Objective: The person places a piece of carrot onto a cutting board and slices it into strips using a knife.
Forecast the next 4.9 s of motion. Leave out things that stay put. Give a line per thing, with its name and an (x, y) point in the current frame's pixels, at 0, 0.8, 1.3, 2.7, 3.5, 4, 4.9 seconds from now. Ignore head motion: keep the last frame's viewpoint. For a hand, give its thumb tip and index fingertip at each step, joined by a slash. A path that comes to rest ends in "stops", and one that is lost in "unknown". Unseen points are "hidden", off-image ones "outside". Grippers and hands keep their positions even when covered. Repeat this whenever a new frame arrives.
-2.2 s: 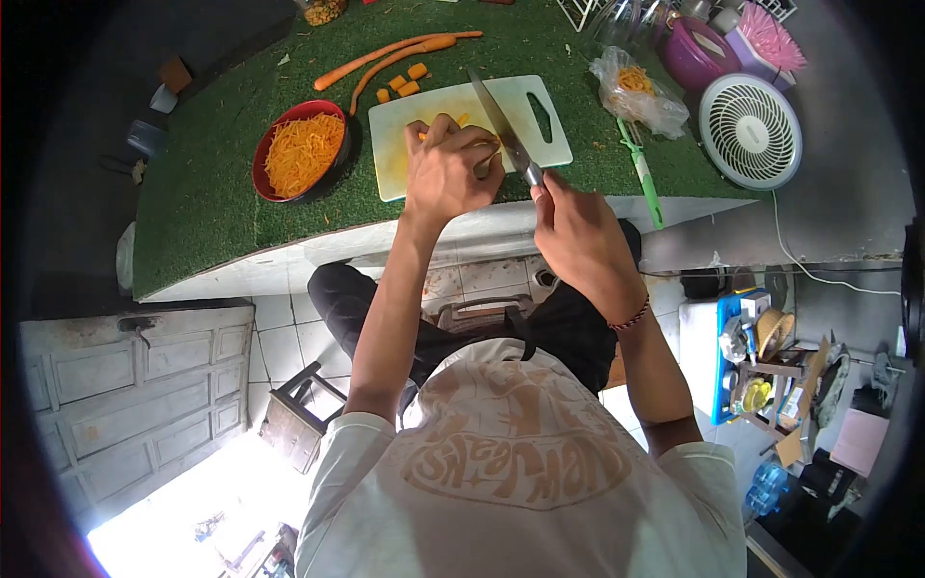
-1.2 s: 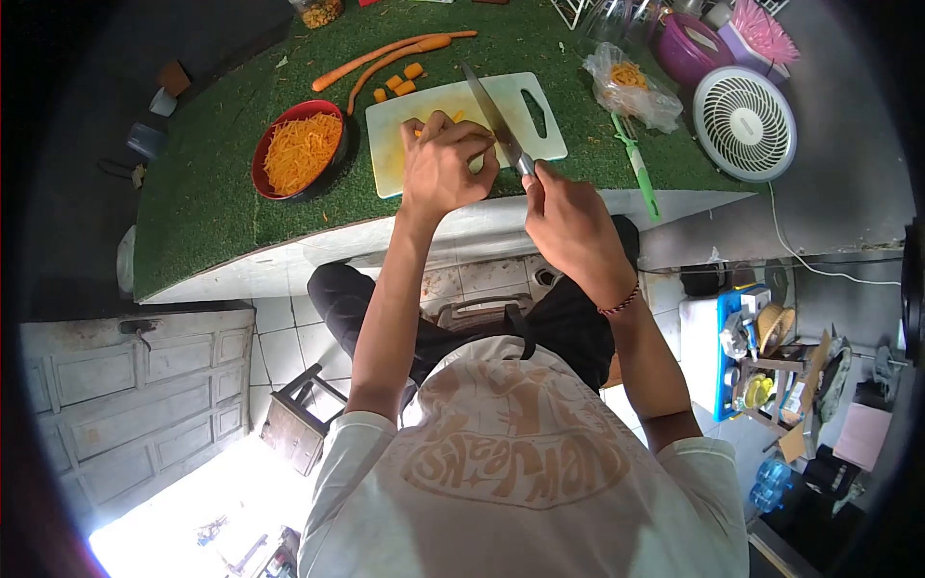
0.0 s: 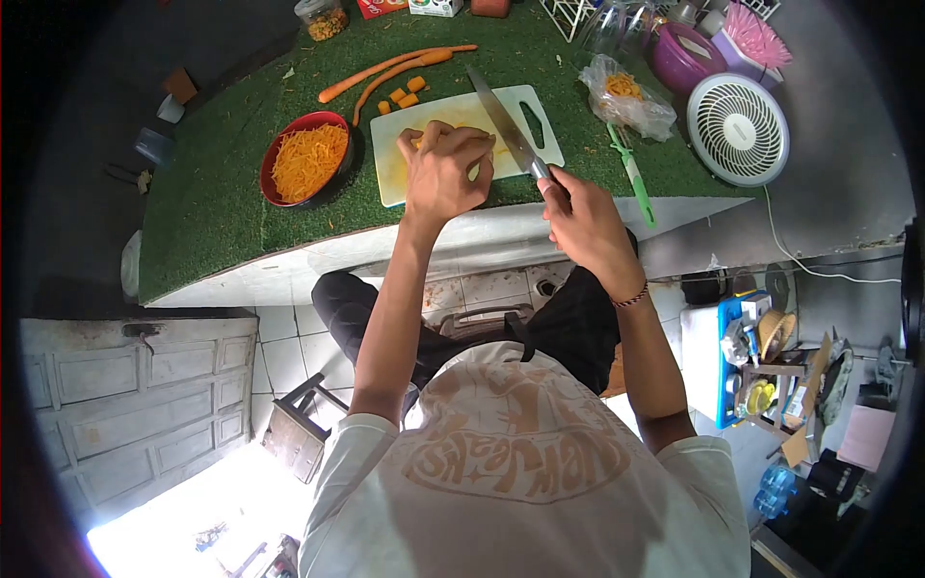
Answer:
kitchen knife: (517, 140) (531, 143) (501, 145) (525, 167) (511, 161) (507, 152) (494, 143)
left hand: (483, 158)/(489, 149) (494, 166)/(502, 147) (521, 181)/(520, 155) (495, 134)/(483, 103) (476, 149)/(472, 147) (477, 167)/(482, 155) (477, 172)/(480, 156)
right hand: (543, 187)/(549, 194) (554, 197)/(555, 190) (535, 215)/(539, 185) (546, 228)/(551, 197) (537, 218)/(538, 212) (534, 193)/(543, 194) (515, 185)/(525, 186)

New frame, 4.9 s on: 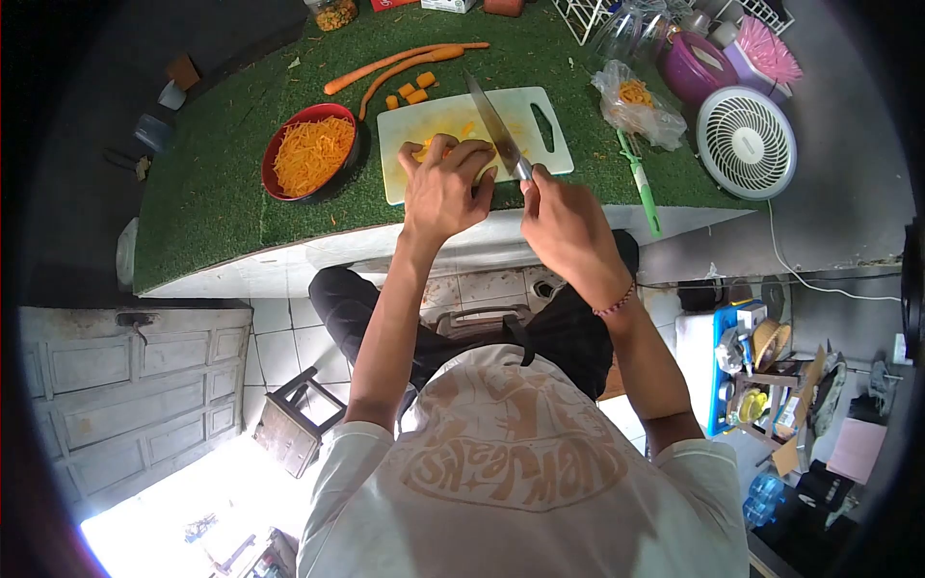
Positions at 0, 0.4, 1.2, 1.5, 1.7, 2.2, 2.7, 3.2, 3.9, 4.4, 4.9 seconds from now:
kitchen knife: (506, 144) (500, 136) (500, 126) (504, 146) (518, 144) (518, 151) (524, 153) (514, 151) (518, 150) (521, 139) (512, 146)
pile of thin carrot slices: (448, 149) (448, 150) (449, 150) (461, 151) (458, 137) (468, 132) (457, 141) (446, 152) stops
left hand: (485, 173)/(489, 157) (483, 174)/(488, 158) (480, 174)/(489, 161) (467, 150)/(468, 142) (455, 135)/(450, 133) (457, 144)/(452, 138) (486, 150)/(476, 149) (492, 160)/(488, 155) (485, 165)/(494, 149) (491, 174)/(502, 158) (490, 171)/(499, 156)
right hand: (525, 189)/(535, 190) (520, 181)/(527, 181) (523, 165)/(528, 174) (524, 188)/(532, 195) (534, 184)/(541, 191) (541, 197)/(545, 199) (549, 205)/(554, 206) (537, 197)/(541, 197) (544, 200)/(548, 198) (543, 192)/(548, 192) (536, 195)/(542, 190)

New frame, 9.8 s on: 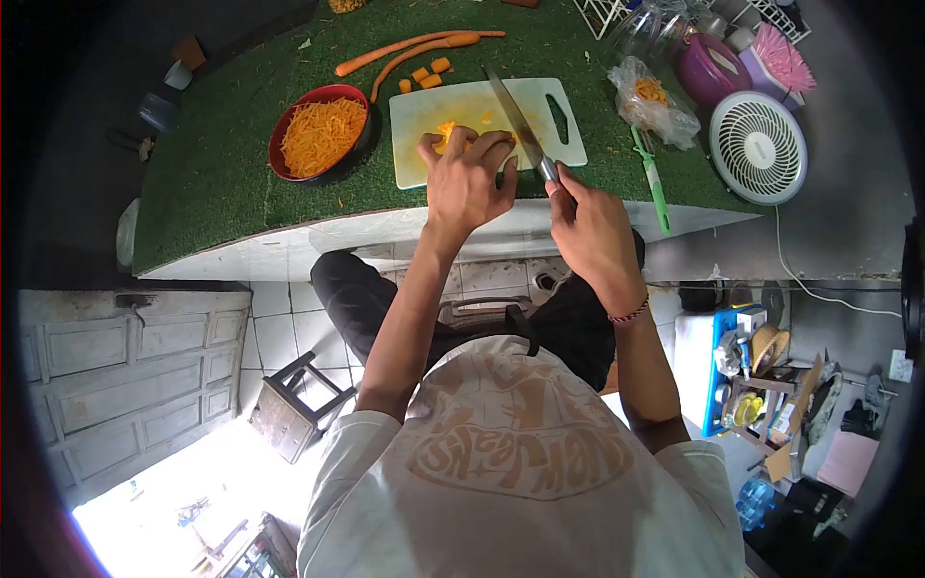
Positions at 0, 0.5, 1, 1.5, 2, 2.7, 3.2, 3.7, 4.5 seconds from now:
right hand: (553, 191)/(558, 171) (554, 188)/(559, 184) (551, 187)/(556, 188) (563, 216)/(569, 196) (537, 172)/(545, 162) (550, 175)/(558, 180) (543, 204)/(552, 187) (546, 175)/(552, 176) (542, 186)/(550, 180)

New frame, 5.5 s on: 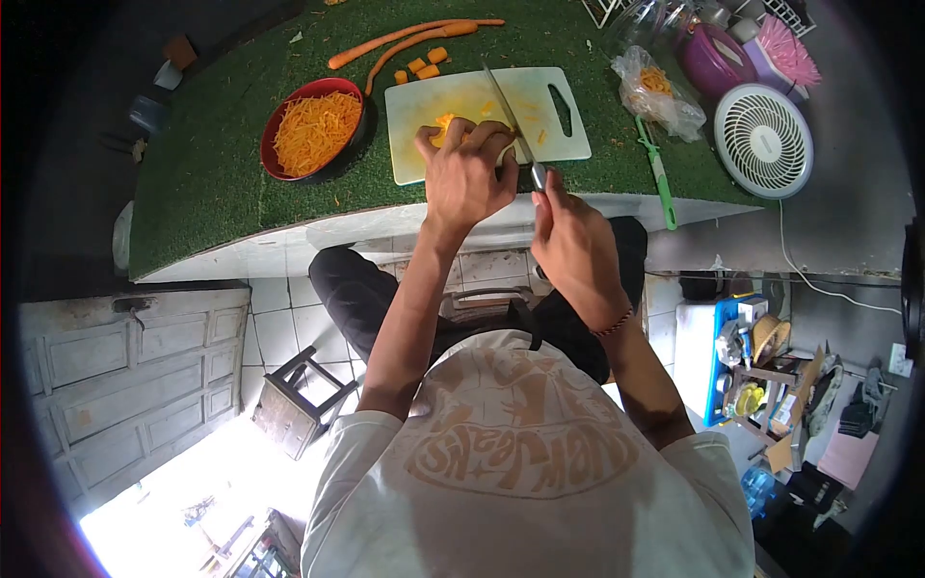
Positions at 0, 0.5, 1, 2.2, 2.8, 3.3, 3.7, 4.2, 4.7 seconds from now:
kitchen knife: (522, 142) (525, 135) (538, 131) (534, 135) (529, 124) (535, 133) (522, 118) (529, 125) (530, 125)
left hand: (504, 154)/(507, 143) (500, 150)/(502, 141) (477, 112)/(470, 111) (503, 149)/(506, 129) stops
right hand: (540, 197)/(548, 183) (550, 184)/(556, 189) (555, 178)/(561, 179) (562, 187)/(565, 179) (565, 170)/(567, 167) (571, 181)/(574, 184) (556, 161)/(562, 167) (561, 169)/(570, 174) (564, 172)/(569, 183)

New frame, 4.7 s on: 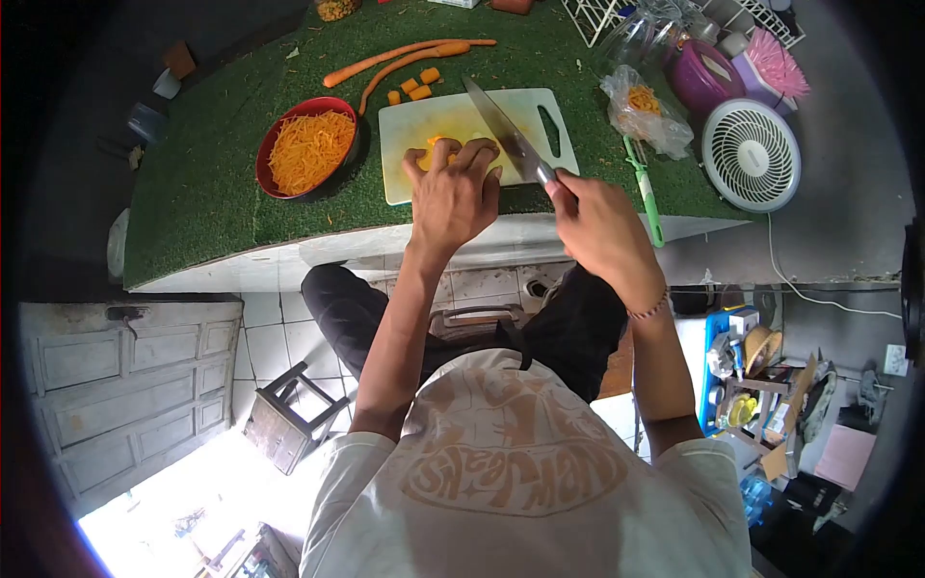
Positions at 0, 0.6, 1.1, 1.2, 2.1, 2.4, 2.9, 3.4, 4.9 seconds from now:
kitchen knife: (519, 147) (514, 141) (515, 143) (509, 138) (511, 145) (510, 143) (508, 148) (518, 149) (535, 167)
right hand: (552, 194)/(557, 204) (541, 187)/(549, 196) (541, 188)/(549, 200) (533, 184)/(542, 192) (538, 192)/(543, 199) (536, 189)/(543, 196) (528, 202)/(538, 202) (547, 194)/(552, 208) (572, 221)/(574, 206)

